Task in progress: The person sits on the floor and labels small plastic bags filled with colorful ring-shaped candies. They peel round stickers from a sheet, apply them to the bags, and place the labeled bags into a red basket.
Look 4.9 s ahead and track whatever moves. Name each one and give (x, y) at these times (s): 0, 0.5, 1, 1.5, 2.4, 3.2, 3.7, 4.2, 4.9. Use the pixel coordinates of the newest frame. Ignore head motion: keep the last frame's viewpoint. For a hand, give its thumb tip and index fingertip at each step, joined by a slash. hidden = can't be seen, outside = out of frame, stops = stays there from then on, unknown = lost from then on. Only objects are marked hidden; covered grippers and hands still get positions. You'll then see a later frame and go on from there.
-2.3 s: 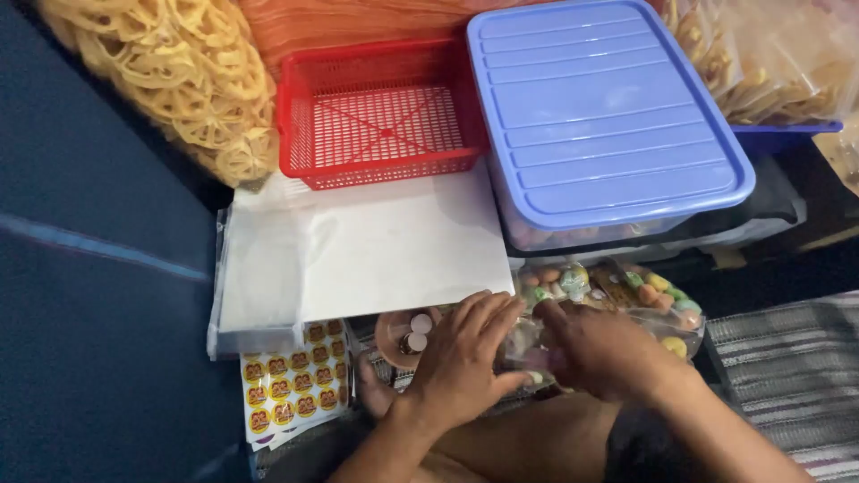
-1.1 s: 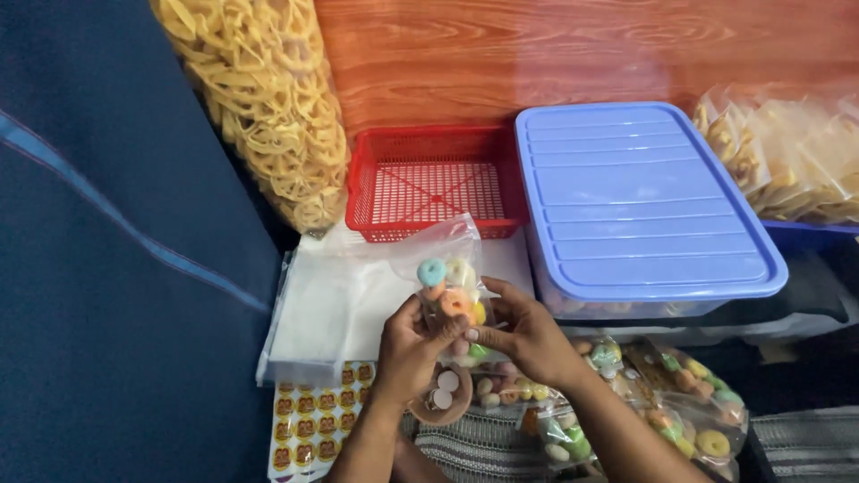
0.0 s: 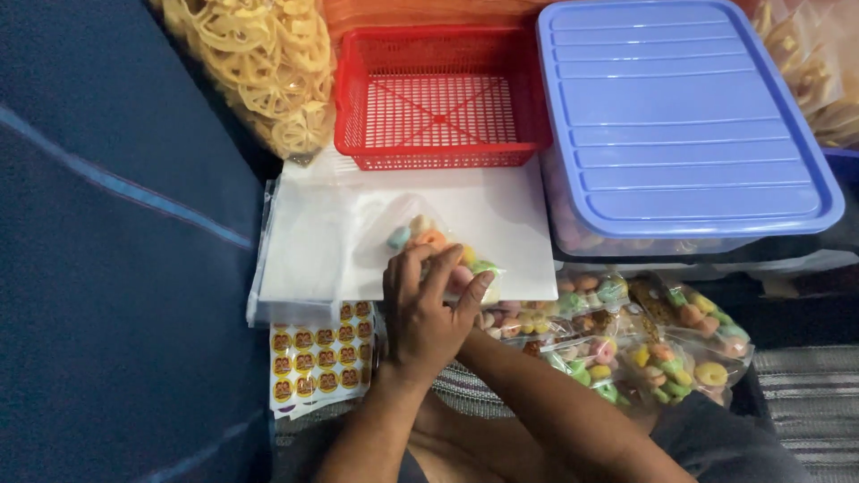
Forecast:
small clear bag of colorful ring candies: (436, 251) (440, 229) stops
round brown label sticker: hidden hidden hidden hidden (479, 256) (474, 265) (480, 271) (486, 280) (498, 280)
left hand: (495, 276)/(463, 252) (485, 281)/(464, 258) (460, 287)/(462, 259) (464, 271)/(458, 251) (488, 268)/(477, 241) (478, 268)/(473, 247) (488, 273)/(488, 252) (494, 278)/(500, 264) (499, 279)/(509, 269)
right hand: (436, 327)/(438, 331) (442, 334)/(447, 339) (458, 341)/(463, 348) (476, 347)/(466, 341) (505, 268)/(493, 260) (497, 280)/(486, 272) (490, 286)/(488, 284) (490, 299)/(492, 293) (486, 305)/(490, 303)

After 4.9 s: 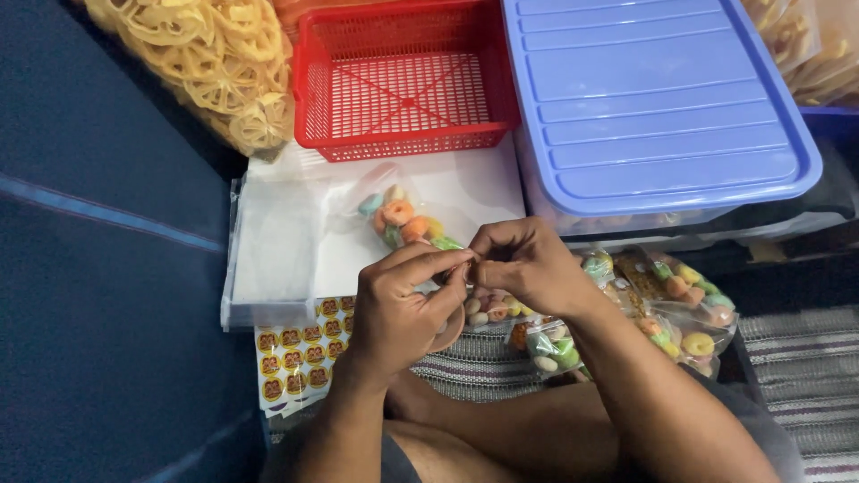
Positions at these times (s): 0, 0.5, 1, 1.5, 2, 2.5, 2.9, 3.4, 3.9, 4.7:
round brown label sticker: (467, 264) (467, 262) (447, 257) (448, 259) (446, 259) (447, 245) (450, 247) (462, 258) stops
left hand: (467, 264)/(475, 253) (472, 262)/(472, 247) (452, 260)/(449, 240) (456, 263)/(450, 243) (454, 265)/(450, 242) (464, 258)/(451, 238) (459, 259)/(454, 249) (456, 266)/(463, 256) (454, 274)/(468, 266) (451, 269)/(460, 257)
right hand: (457, 291)/(461, 288) (470, 280)/(468, 280) (466, 272)/(461, 268) (463, 269)/(460, 271) (464, 271)/(457, 275) (466, 245)/(456, 251) (461, 264)/(456, 261) (461, 281)/(460, 280) (465, 286)/(465, 288) (470, 270)/(462, 279)

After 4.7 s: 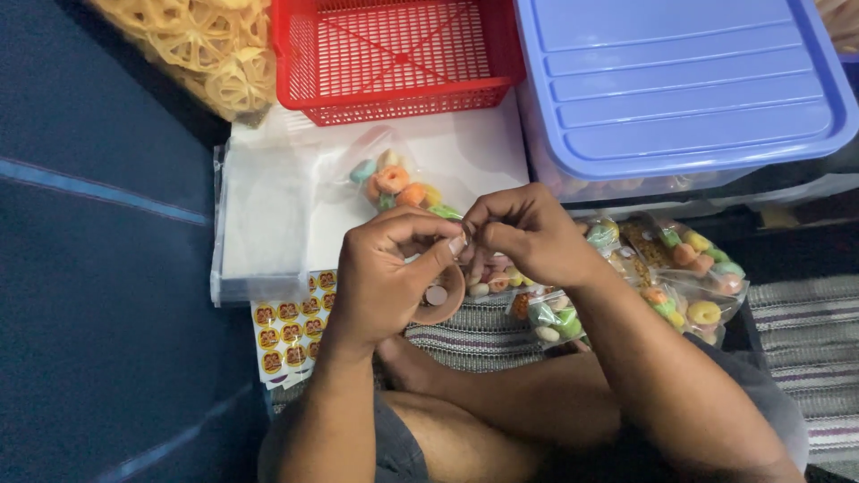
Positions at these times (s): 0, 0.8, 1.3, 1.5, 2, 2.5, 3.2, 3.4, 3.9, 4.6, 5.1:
round brown label sticker: (462, 233) (448, 237) (448, 234) (450, 235) (448, 232) (446, 226) (447, 228) (447, 228) (455, 235) stops
left hand: (451, 239)/(460, 226) (450, 242)/(446, 232) (448, 244)/(445, 232) (449, 244)/(446, 232) (449, 240)/(445, 231) (447, 230)/(444, 220) (448, 232)/(445, 219) (452, 232)/(446, 220) (457, 245)/(453, 233) (463, 243)/(451, 223) (455, 239)/(454, 233)
right hand: (471, 240)/(462, 250) (453, 242)/(443, 253) (457, 239)/(447, 254) (455, 245)/(448, 254) (456, 242)/(451, 250) (455, 234)/(447, 235) (455, 243)/(450, 243) (458, 245)/(450, 245) (462, 244)/(455, 249) (465, 235)/(459, 240) (459, 243)/(456, 246)

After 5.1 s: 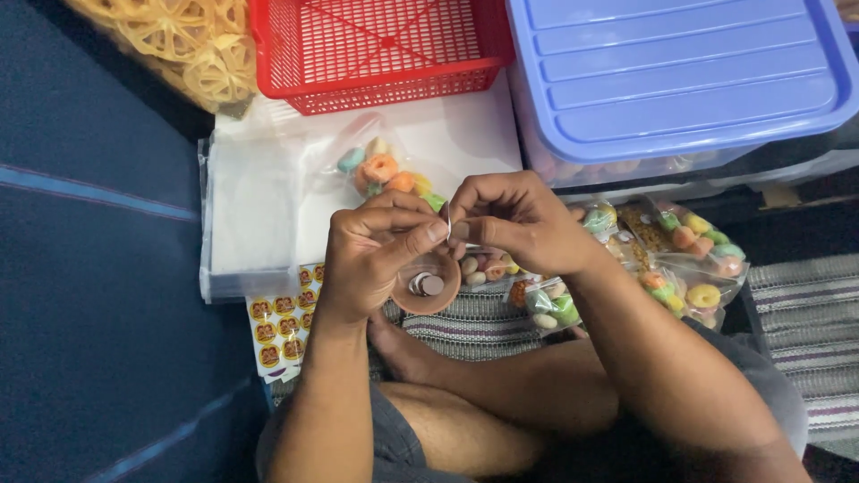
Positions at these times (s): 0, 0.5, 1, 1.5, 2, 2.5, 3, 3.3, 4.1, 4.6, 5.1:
round brown label sticker: (446, 219) (445, 219) (443, 228) (442, 231) (440, 230) (435, 222) (434, 220) (439, 224) (436, 229) (435, 222) (429, 201)
left hand: (444, 228)/(443, 221) (447, 227)/(435, 201) (446, 235)/(436, 221) (443, 231)/(430, 220) (443, 231)/(430, 219) (438, 223)/(424, 213) (435, 223)/(423, 213) (441, 224)/(429, 214) (442, 230)/(430, 217) (458, 227)/(442, 216) (429, 216)/(424, 204)
right hand: (448, 232)/(445, 235) (448, 237)/(448, 238) (451, 230)/(441, 230) (451, 231)/(438, 227) (453, 239)/(439, 227) (449, 235)/(436, 224) (445, 236)/(435, 235) (445, 236)/(438, 239) (445, 230)/(435, 237) (440, 219)/(428, 230) (440, 218)/(423, 186)

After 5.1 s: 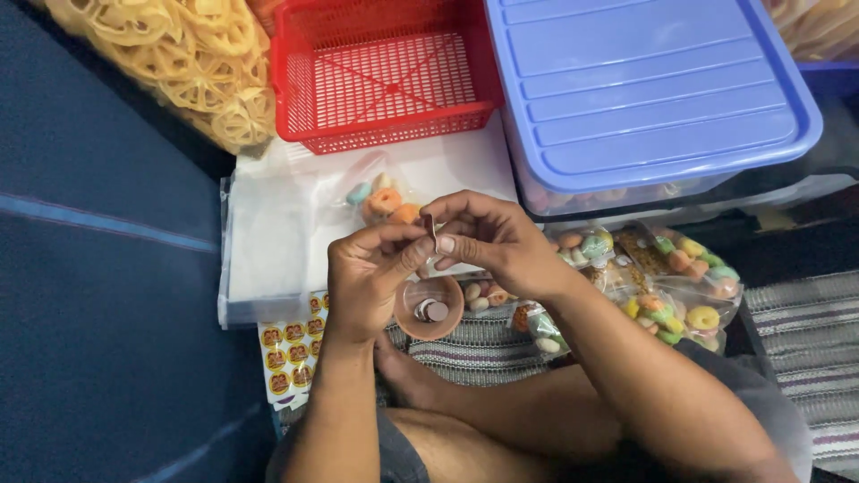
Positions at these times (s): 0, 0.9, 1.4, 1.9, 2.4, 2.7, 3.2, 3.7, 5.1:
round brown label sticker: (429, 231) (436, 237) (436, 239) (436, 239) (436, 239) (435, 232) (425, 222) (425, 218) (388, 202)
left hand: (429, 244)/(425, 234) (433, 251)/(435, 242) (436, 250)/(439, 242) (434, 247)/(438, 240) (431, 245)/(435, 239) (430, 236)/(434, 231) (420, 231)/(430, 233) (422, 227)/(429, 229) (371, 215)/(380, 214)
right hand: (439, 246)/(423, 217) (442, 244)/(431, 222) (440, 249)/(429, 226) (438, 248)/(427, 223) (439, 247)/(428, 224) (437, 239)/(426, 216) (432, 235)/(427, 225) (433, 236)/(433, 217) (480, 212)/(481, 200)

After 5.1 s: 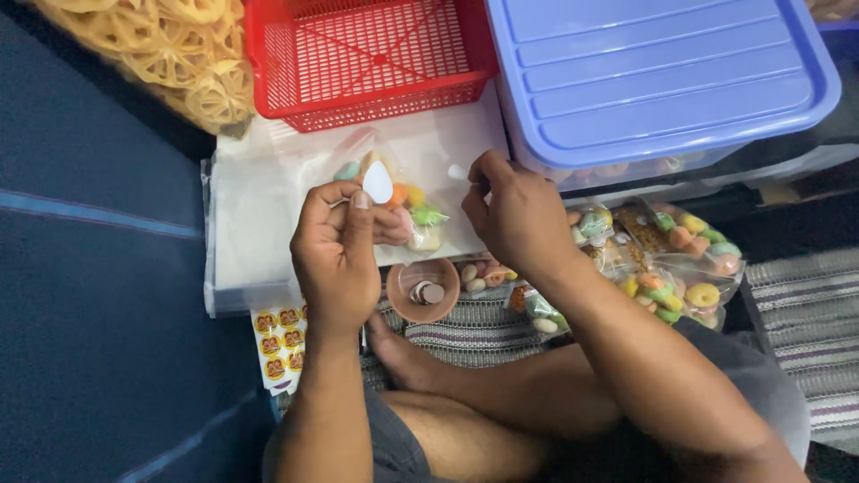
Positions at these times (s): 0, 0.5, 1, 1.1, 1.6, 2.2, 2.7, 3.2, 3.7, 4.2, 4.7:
small clear bag of colorful ring candies: (397, 199) (397, 199) (397, 199) (397, 199) (397, 199) (397, 199) (381, 196) (370, 169) (390, 175) stops
round brown label sticker: (377, 182) (429, 181) (425, 198) (421, 207) (427, 207) (427, 195) (423, 200) (432, 205) (427, 209) stops
left hand: (359, 197)/(369, 196) (416, 208)/(422, 199) (386, 203)/(382, 186) (389, 209)/(380, 186) (415, 217)/(397, 193) (413, 203)/(413, 206) (402, 203)/(371, 218) (428, 220)/(394, 173) (444, 234)/(413, 176) (450, 251)/(414, 175) (440, 241)/(407, 170)
right hand: (476, 191)/(477, 179) (437, 195)/(444, 191) (443, 192)/(439, 197) (438, 200)/(434, 207) (443, 194)/(438, 196) (439, 191)/(439, 192) (428, 193)/(429, 194) (436, 195)/(439, 198) (435, 206)/(440, 204) stops

